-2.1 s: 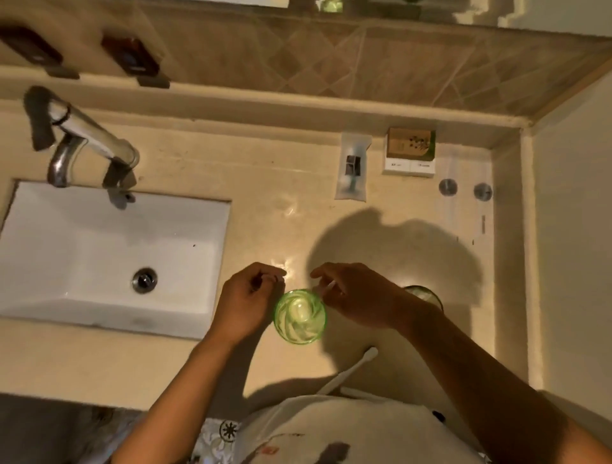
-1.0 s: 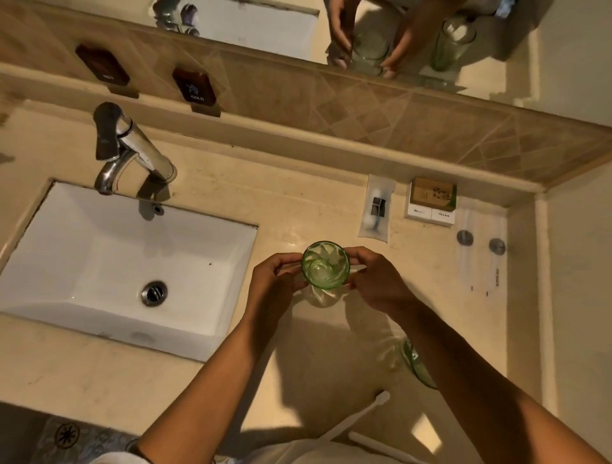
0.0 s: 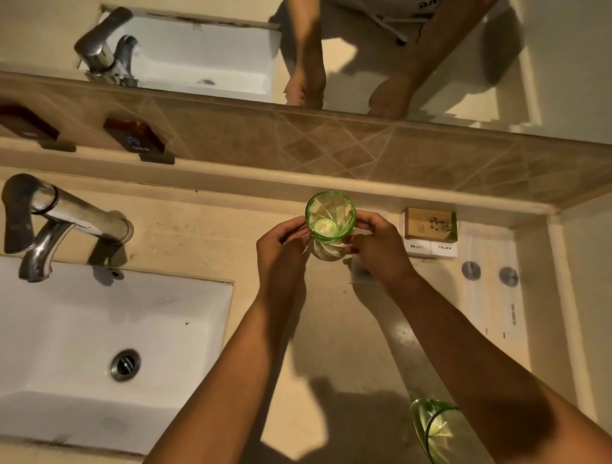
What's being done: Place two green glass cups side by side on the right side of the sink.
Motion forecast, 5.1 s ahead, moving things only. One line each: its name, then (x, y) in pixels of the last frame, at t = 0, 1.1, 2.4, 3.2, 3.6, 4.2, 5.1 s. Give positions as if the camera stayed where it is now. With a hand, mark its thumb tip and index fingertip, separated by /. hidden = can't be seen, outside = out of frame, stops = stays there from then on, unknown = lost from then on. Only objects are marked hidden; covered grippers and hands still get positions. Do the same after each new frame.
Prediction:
green glass cup: (440, 431) (440, 431) (273, 420) (255, 277) (268, 234) (269, 209) (267, 205)
left hand: (308, 239)/(309, 220) (360, 371)/(373, 366) (235, 450)/(242, 412) (224, 304)/(227, 280) (244, 254)/(247, 230) (247, 232)/(250, 204) (241, 244)/(241, 226)
right hand: (346, 238)/(347, 217) (474, 354)/(457, 346) outside/(293, 409) (257, 309)/(272, 277) (272, 259)/(283, 234) (268, 246)/(276, 215) (273, 259)/(275, 240)

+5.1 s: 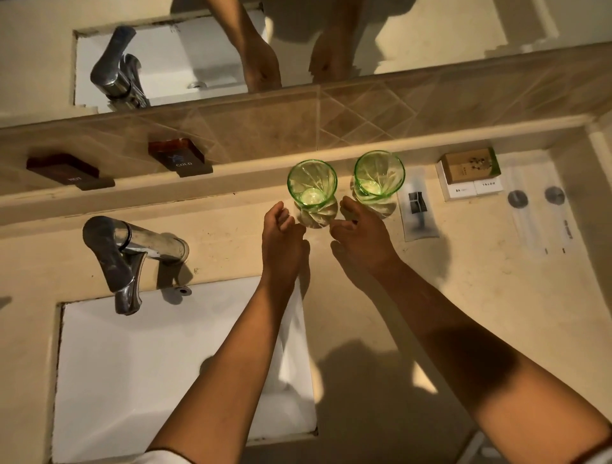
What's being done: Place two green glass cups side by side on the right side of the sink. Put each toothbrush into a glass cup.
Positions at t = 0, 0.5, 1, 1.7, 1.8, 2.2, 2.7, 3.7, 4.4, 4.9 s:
white toothbrush with dark bristles: outside outside outside (561, 423) (557, 398) (470, 253) (445, 138) (403, 152) stops
left hand: (299, 230)/(295, 213) (351, 346)/(355, 329) (391, 405)/(387, 382) (393, 410)/(386, 385) (389, 392)/(378, 364) (362, 281)/(334, 256) (352, 269)/(329, 245) stops
right hand: (335, 235)/(333, 218) (447, 360)/(438, 347) (548, 453)/outside (552, 414)/(550, 435) (545, 385)/(543, 401) (468, 243)/(464, 245) (446, 140)/(438, 150) (401, 149)/(401, 158) (406, 159)/(403, 156) (413, 161)/(406, 161)

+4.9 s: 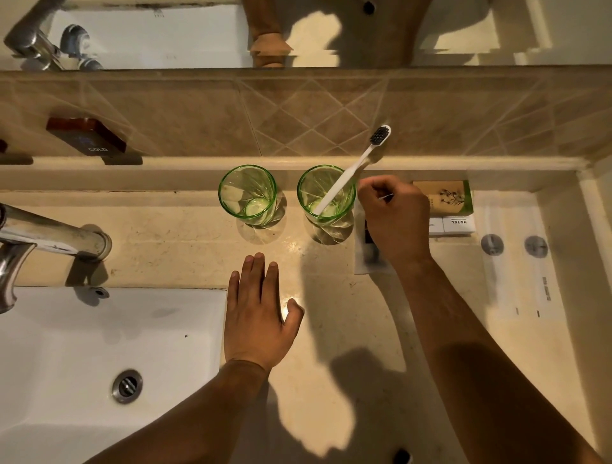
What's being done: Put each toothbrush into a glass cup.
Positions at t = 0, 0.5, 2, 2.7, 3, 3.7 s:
white toothbrush with dark bristles: (403, 457) (403, 457) (338, 190) (280, 174) (284, 173) (289, 176)
right hand: (366, 184)/(359, 183) (387, 392)/(388, 408) (320, 196)/(312, 209) (259, 172)/(257, 179) (262, 171)/(261, 184) (275, 159)/(272, 178)

